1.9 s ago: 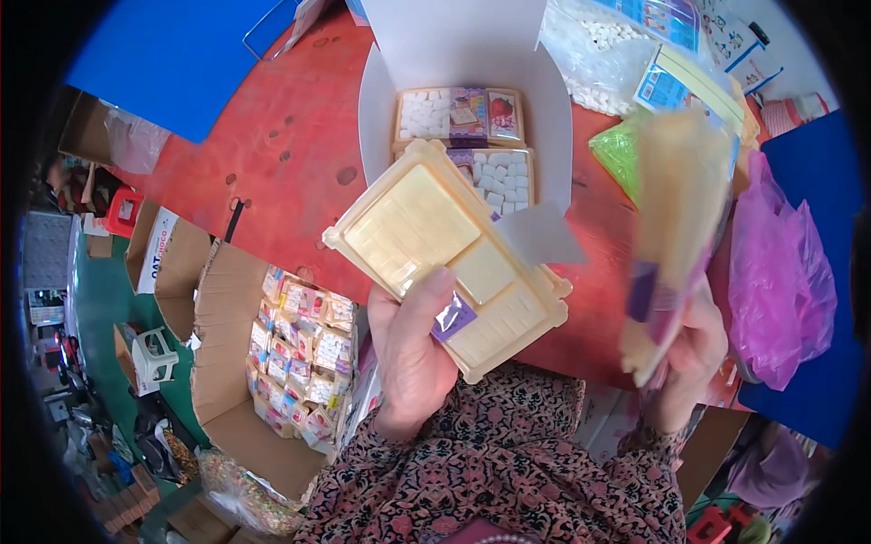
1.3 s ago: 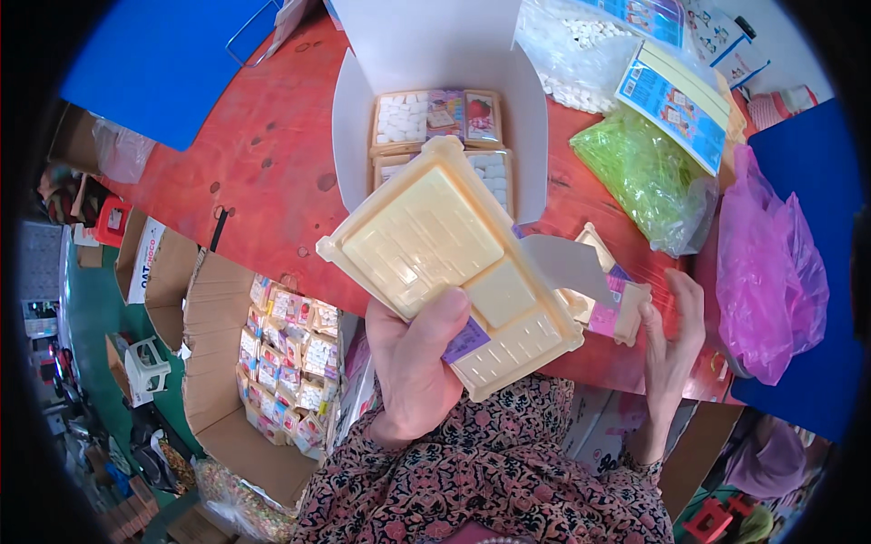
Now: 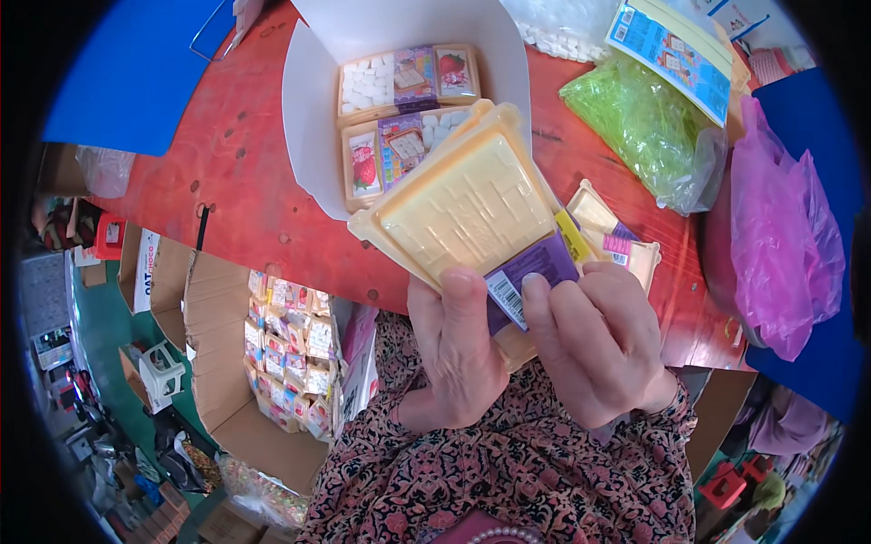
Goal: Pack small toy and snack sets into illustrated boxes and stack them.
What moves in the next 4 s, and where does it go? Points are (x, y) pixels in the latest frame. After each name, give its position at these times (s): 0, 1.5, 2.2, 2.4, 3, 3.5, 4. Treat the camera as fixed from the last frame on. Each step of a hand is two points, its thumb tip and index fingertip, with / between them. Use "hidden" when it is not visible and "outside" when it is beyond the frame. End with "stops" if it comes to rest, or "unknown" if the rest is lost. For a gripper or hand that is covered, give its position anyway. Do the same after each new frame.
bunch of candy trays with purple and yellow bands: (476, 231) (480, 209) (458, 335) (468, 327) (495, 328) (562, 294) (581, 281)
bunch of candy trays with pink and purple bands: (612, 242) (612, 242) (597, 248) (607, 245) (622, 239) (645, 243) (661, 259)
left hand: (462, 287)/(431, 225) (398, 237)/(436, 197) (410, 335)/(425, 301) (431, 323)/(448, 294) (468, 316)/(487, 298) (554, 272)/(560, 259) (578, 259)/(576, 246)
right hand: (557, 337)/(532, 290) (466, 376)/(473, 281) (593, 288)/(614, 227) (609, 284)/(631, 224) (632, 279)/(643, 207) (655, 269)/(633, 233) (657, 286)/(641, 241)

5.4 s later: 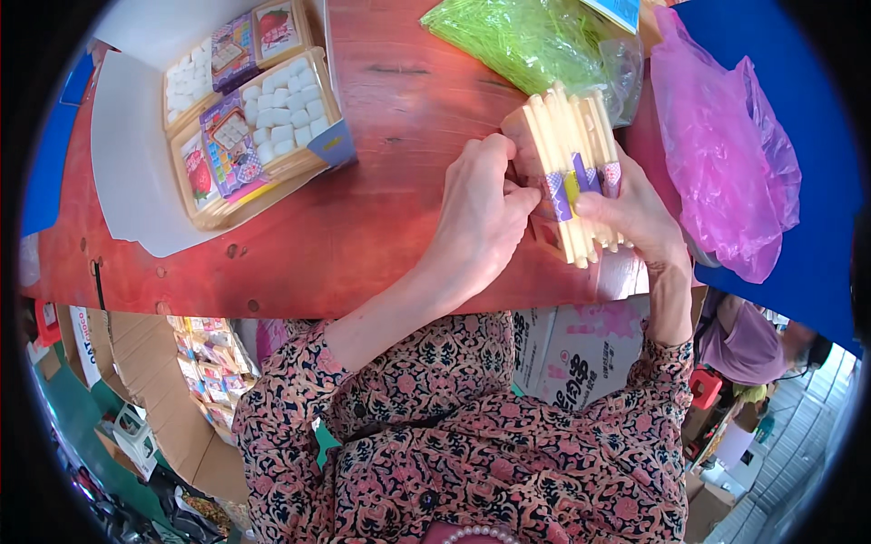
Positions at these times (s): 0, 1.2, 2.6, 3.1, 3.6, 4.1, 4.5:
bunch of candy trays with purple and yellow bands: (558, 180) (543, 239) (495, 242) (329, 125) outside outside (177, 20)
bunch of candy trays with pink and purple bands: (596, 170) (576, 203) (509, 197) outside (167, 56) (173, 34) (176, 79)
left hand: (531, 193)/(517, 172) (516, 263)/(522, 132) (494, 283)/(439, 147) (338, 367)/(110, 52) unknown
right hand: (567, 206)/(558, 147) (687, 239)/(621, 191) (495, 285)/(573, 179) (472, 228)/outside unknown

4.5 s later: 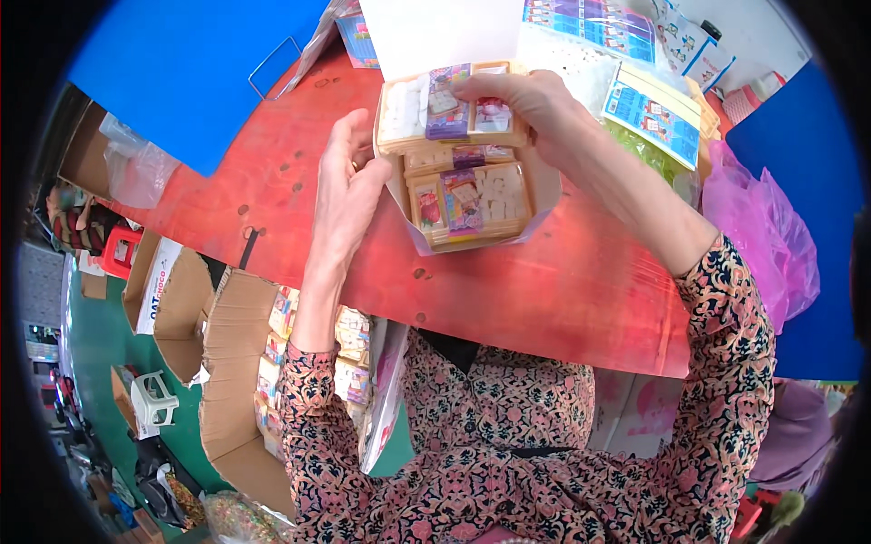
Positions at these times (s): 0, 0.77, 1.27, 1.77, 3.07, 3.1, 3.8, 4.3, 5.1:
bunch of candy trays with purple and yellow bands: (452, 106) (471, 120) (482, 124) (475, 111) (454, 159) stops
bunch of candy trays with pink and purple bands: (452, 146) (481, 149) (493, 149) (484, 148) (441, 178) stops
left hand: (385, 161)/(369, 117) (450, 154)/(462, 96) (455, 147)/(464, 100) (454, 151)/(457, 93) (447, 136)/(437, 71) (441, 125)/(422, 62) (376, 84)/(391, 77) (420, 98)/(421, 82) (260, 316)/(266, 313)
right hand: (460, 90)/(466, 92) (461, 94)/(459, 95) (487, 79)/(469, 94) (529, 112)/(532, 89) (578, 73)/(549, 64) (579, 74)/(549, 65) unknown

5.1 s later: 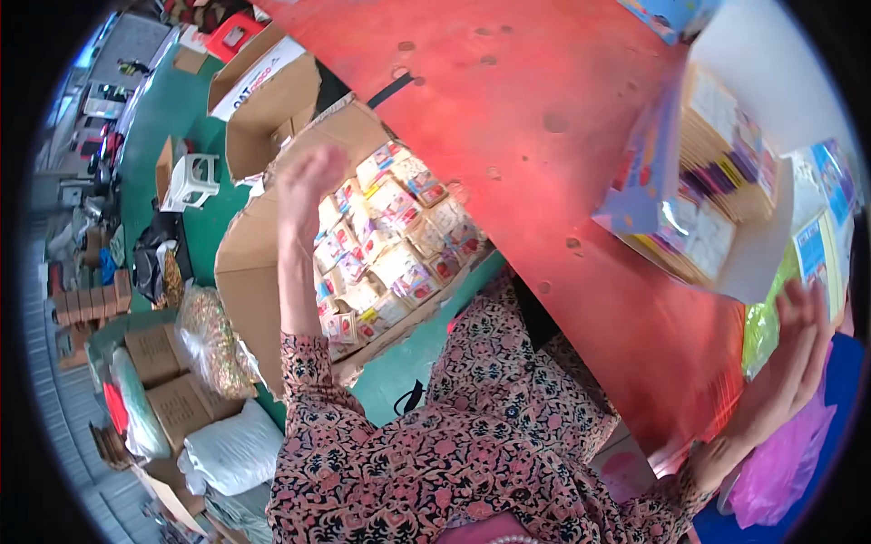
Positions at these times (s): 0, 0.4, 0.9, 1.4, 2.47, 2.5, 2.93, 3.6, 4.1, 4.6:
stack of candy trays with purple and blue bands: (406, 272) (406, 272) (406, 272) (406, 272) (414, 263) (414, 263) (410, 258) (404, 230) (448, 218) (376, 224)
left hand: (327, 154)/(338, 149) (382, 261)/(374, 246) (382, 212)/(366, 217) (360, 233)/(347, 234) (409, 252)/(385, 256) (409, 253)/(386, 256) (395, 246)/(396, 253) (388, 219)/(399, 213) (451, 206)/(447, 207) (349, 227)/(376, 202)
right hand: (811, 328)/(814, 286) (541, 374)/(528, 338) (494, 359)/(475, 328) (517, 363)/(490, 333) (530, 353)/(512, 330) (529, 352)/(511, 330) (526, 348)/(507, 324) (525, 357)/(507, 321) (522, 361)/(510, 320) (500, 338)/(489, 306)

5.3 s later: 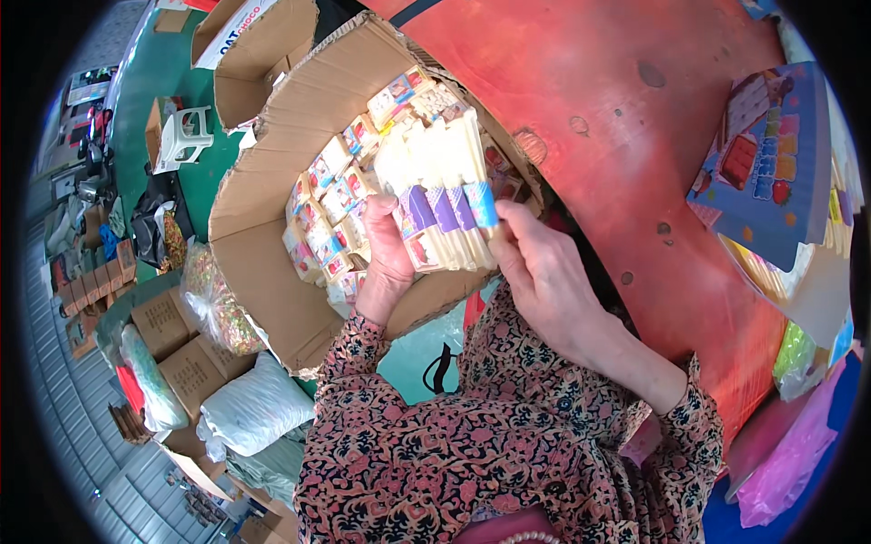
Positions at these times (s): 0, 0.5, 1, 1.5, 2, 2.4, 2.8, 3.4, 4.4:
stack of candy trays with purple and blue bands: (442, 197) (450, 209) (463, 217) (471, 216) (500, 222) (483, 229) (493, 237) (649, 246) (609, 301)
single candy tray with purple band: hidden hidden hidden hidden hidden hidden hidden (414, 213) (418, 181)
left hand: (381, 194)/(434, 157) (369, 212)/(430, 156) (389, 210)/(448, 155) (405, 232)/(461, 167) (452, 273)/(485, 185) (448, 277)/(477, 188) (456, 292)/(478, 195) (411, 201)/(402, 189) (396, 199)/(388, 187)
right hand: (496, 244)/(495, 210) (484, 251)/(493, 229) (468, 277)/(483, 214) (473, 277)/(496, 195) (495, 304)/(571, 180) (487, 305)/(557, 185) (491, 302)/(557, 193) (658, 299)/(704, 204) (645, 338)/(663, 255)

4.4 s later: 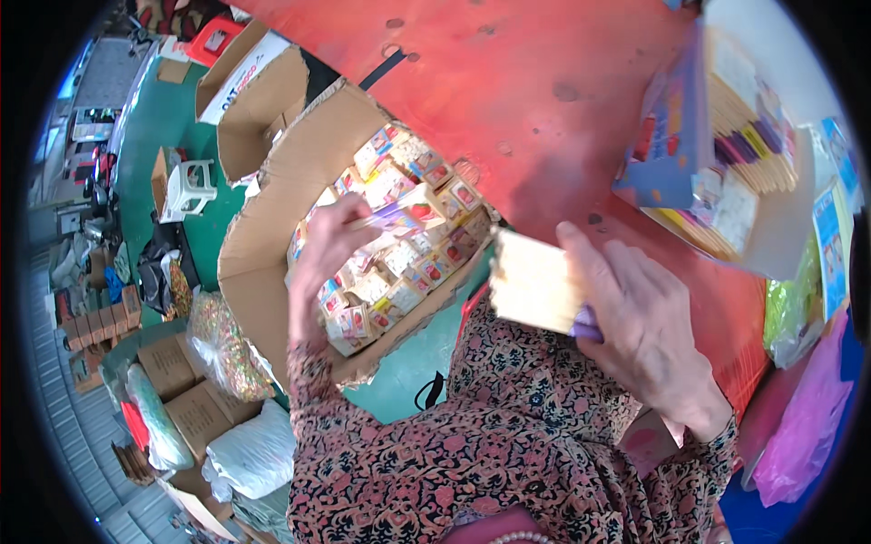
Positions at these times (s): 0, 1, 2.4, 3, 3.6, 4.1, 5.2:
stack of candy trays with purple and blue bands: (547, 286) (675, 330) (696, 352) (693, 326) (713, 367) (813, 219) (771, 193)
single candy tray with purple band: (395, 218) (689, 274) (705, 319) (703, 296) (725, 320) hidden (792, 144)
left hand: (378, 234)/(371, 223) (615, 386)/(673, 253) (659, 364)/(700, 291) (651, 353)/(690, 272) (681, 412)/(710, 276) (845, 188)/(807, 123) (682, 162)/(698, 147)
right hand: (593, 318)/(575, 229) (699, 335)/(716, 302) (768, 354)/(728, 311) (762, 355)/(728, 297) (687, 426)/(784, 318) (855, 257)/(850, 196) (806, 186)/(798, 156)

